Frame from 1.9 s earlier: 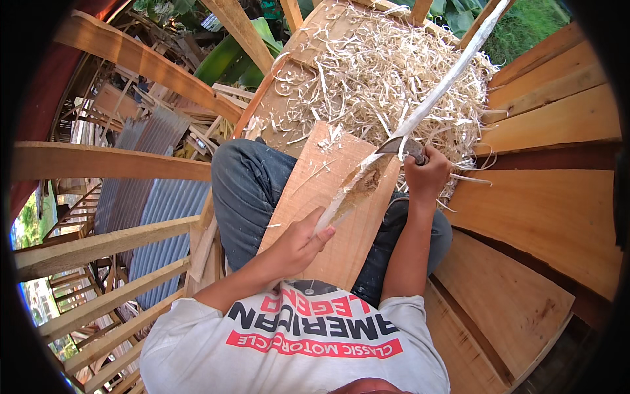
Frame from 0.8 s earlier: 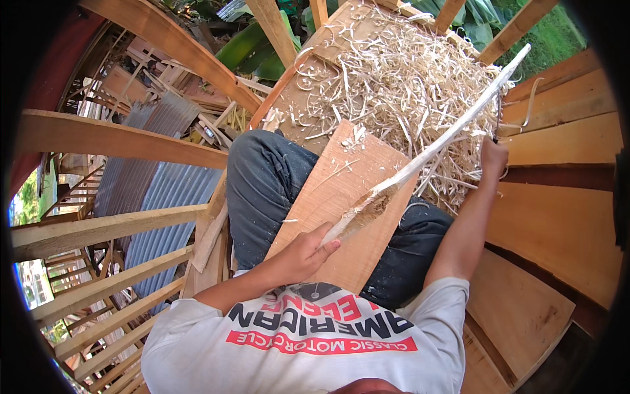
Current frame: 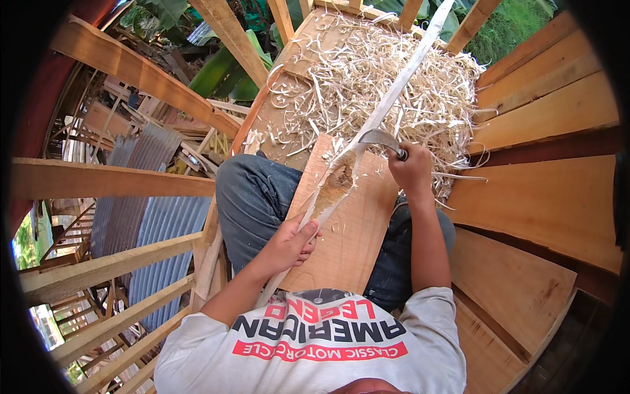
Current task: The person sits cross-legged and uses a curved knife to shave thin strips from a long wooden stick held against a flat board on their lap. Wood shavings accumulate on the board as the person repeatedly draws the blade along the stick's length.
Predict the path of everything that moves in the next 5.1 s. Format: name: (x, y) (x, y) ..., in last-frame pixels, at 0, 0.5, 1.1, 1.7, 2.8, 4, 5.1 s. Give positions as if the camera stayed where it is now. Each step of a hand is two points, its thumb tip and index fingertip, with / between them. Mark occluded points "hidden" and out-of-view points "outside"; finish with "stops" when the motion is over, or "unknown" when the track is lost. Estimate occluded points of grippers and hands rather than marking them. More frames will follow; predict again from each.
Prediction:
long pale wooden stick: (369, 128) (386, 142) (402, 171) (365, 142) (386, 150) (406, 197) (356, 134)
curved knife: (384, 140) (404, 137) (458, 112) (464, 117) (410, 127) (485, 132) (374, 141)
left hand: (316, 220)/(319, 235) (334, 232)/(333, 245) (341, 247)/(339, 258) (307, 225)/(309, 248) (327, 232)/(327, 254) (322, 270)/(318, 287) (315, 230)/(312, 214)
right hand: (394, 149)/(400, 153) (416, 149)/(420, 146) (450, 129)/(451, 136) (443, 126)/(440, 142) (419, 139)/(421, 143) (470, 136)/(465, 140) (390, 147)/(394, 145)

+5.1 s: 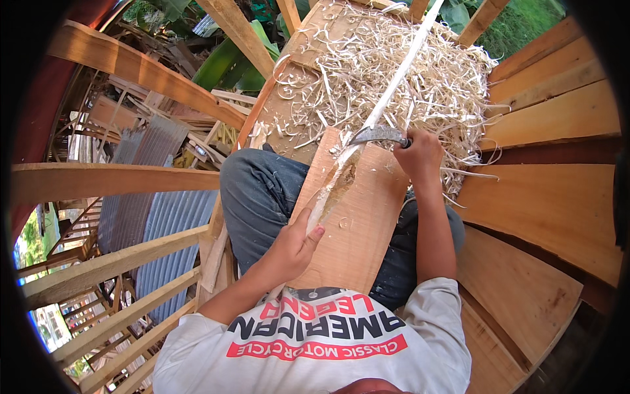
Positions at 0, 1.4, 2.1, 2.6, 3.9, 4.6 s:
long pale wooden stick: (366, 128) (389, 129) (400, 158) (375, 137) (376, 165) (376, 164)
curved knife: (384, 135) (411, 113) (465, 97) (457, 81) (427, 137) (406, 148)
left hand: (322, 227)/(319, 210) (328, 236)/(330, 230) (329, 257)/(324, 251) (302, 237)/(305, 231) (247, 252)/(250, 265) (249, 252)/(250, 264)
right hand: (401, 142)/(406, 139) (421, 126)/(423, 130) (460, 115)/(460, 120) (444, 102)/(448, 112) (427, 161)/(436, 161) (412, 173)/(420, 170)

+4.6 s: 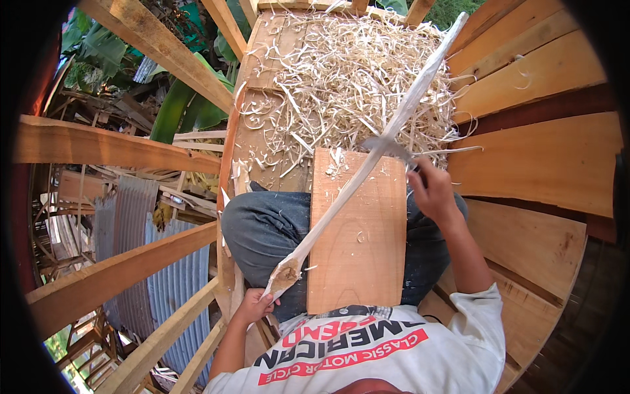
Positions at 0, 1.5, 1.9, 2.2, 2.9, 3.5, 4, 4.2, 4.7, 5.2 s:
long pale wooden stick: (364, 169) (330, 187) (317, 189) (308, 193) (323, 164) (319, 156) (327, 160) (319, 174) (309, 173) (328, 164)
curved knife: (396, 151) (335, 223) (327, 202) (322, 170) (401, 10) (341, 169) (329, 172) (326, 152) (342, 59) (396, 113)
left hand: (272, 294)/(277, 305) (296, 296)/(285, 302) (298, 294)/(291, 296) (300, 292)/(291, 295) (300, 289)/(291, 290) (294, 293)/(286, 297) (299, 293)/(289, 297) (300, 290)/(291, 295) stops
right hand: (409, 173)/(414, 167) (343, 228)/(376, 222) (336, 206)/(372, 199) (330, 175)/(369, 172) (402, 20)/(420, 46) (354, 180)/(380, 185) (340, 182)/(376, 184) (338, 160)/(378, 156) (348, 69)/(387, 78) (404, 130)/(427, 150)

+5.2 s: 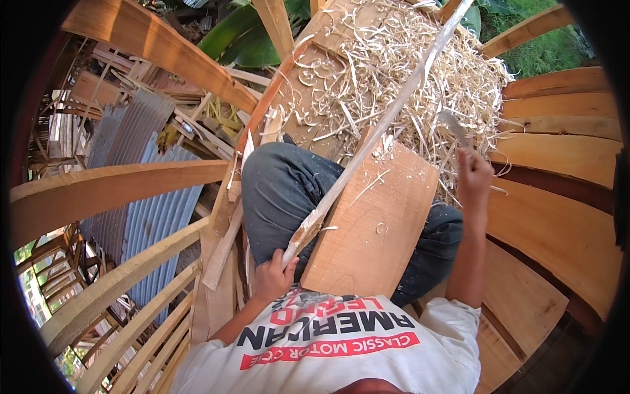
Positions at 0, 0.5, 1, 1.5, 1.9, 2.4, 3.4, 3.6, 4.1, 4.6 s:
long pale wooden stick: (368, 146) (371, 148) (347, 164) (349, 158) (357, 148) (381, 134) (382, 114) (378, 108) (377, 99) (375, 100)
curved knife: (455, 128) (350, 201) (368, 148) (408, 78) (428, 50) (460, 85) (468, 107) (471, 105) (471, 103) (461, 103)
left hand: (296, 259)/(284, 259) (297, 263)/(284, 262) (303, 259)/(289, 261) (304, 255)/(291, 258) (304, 255)/(291, 257) (288, 258)/(279, 255) (275, 255)/(262, 256) (274, 254)/(262, 254) (274, 252)/(264, 249) (274, 250)/(264, 248)
right hand: (457, 147)/(466, 174) (370, 215)/(394, 218) (382, 166)/(413, 174) (418, 94)/(450, 109) (437, 63)/(466, 81) (472, 124)/(460, 124) (464, 147)/(457, 159) (472, 138)/(463, 150) (470, 140)/(464, 154) (458, 134)/(457, 134)

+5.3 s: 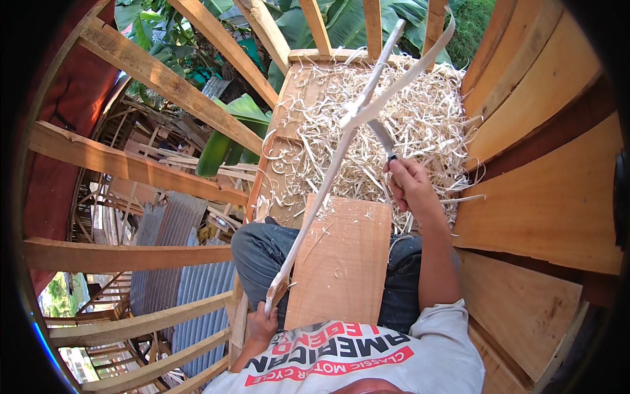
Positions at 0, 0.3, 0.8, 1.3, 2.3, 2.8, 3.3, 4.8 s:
long pale wooden stick: (333, 167) (329, 163) (333, 158) (333, 164) (329, 188) (328, 188) (345, 205) (371, 204)
curved knife: (382, 136) (370, 141) (428, 113) (359, 148) (336, 175) (354, 102) (423, 137) (447, 70)
left hand: (275, 309)/(268, 309) (274, 309)/(268, 309) (275, 307)/(268, 307) (275, 307)/(271, 304) (284, 311)/(275, 313) (288, 312)/(278, 313) (283, 321)/(275, 322) (286, 323)/(276, 312)
right hand: (387, 171)/(382, 181) (388, 171)/(382, 183) (420, 144)/(410, 148) (370, 177)/(371, 179) (341, 185)/(373, 188) (360, 110)/(392, 123) (422, 155)/(425, 186) (451, 89)/(470, 125)

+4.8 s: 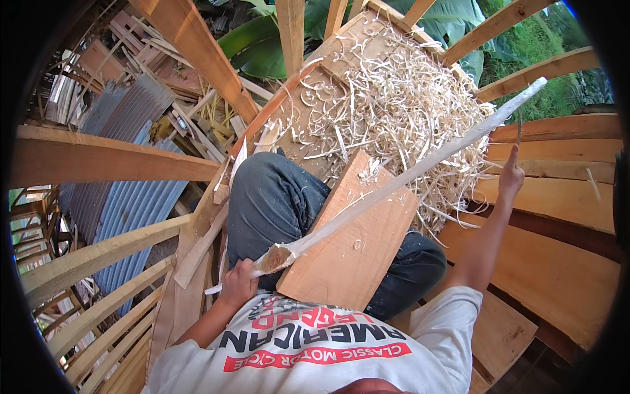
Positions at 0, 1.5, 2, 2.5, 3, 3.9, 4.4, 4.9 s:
long pale wooden stick: (394, 184) (329, 141) (343, 132) (325, 133) (357, 134) (342, 107) (343, 105) (442, 185)
curved knife: (519, 130) (372, 109) (464, 61) (334, 144) (451, 72) (423, 175) (429, 166) (440, 173)
left hand: (254, 276)/(249, 261) (258, 260)/(250, 257) (249, 257)/(249, 260) (241, 252)/(239, 265) (242, 254)/(242, 265) (238, 244)/(233, 259) (257, 241)/(249, 245) (300, 251)/(283, 259)
right hand: (513, 144)/(504, 175) (381, 119)/(413, 140) (466, 81)/(472, 115) (345, 157)/(380, 168) (451, 85)/(454, 116) (421, 189)/(417, 208) (418, 182)/(417, 196) (417, 189)/(420, 206)

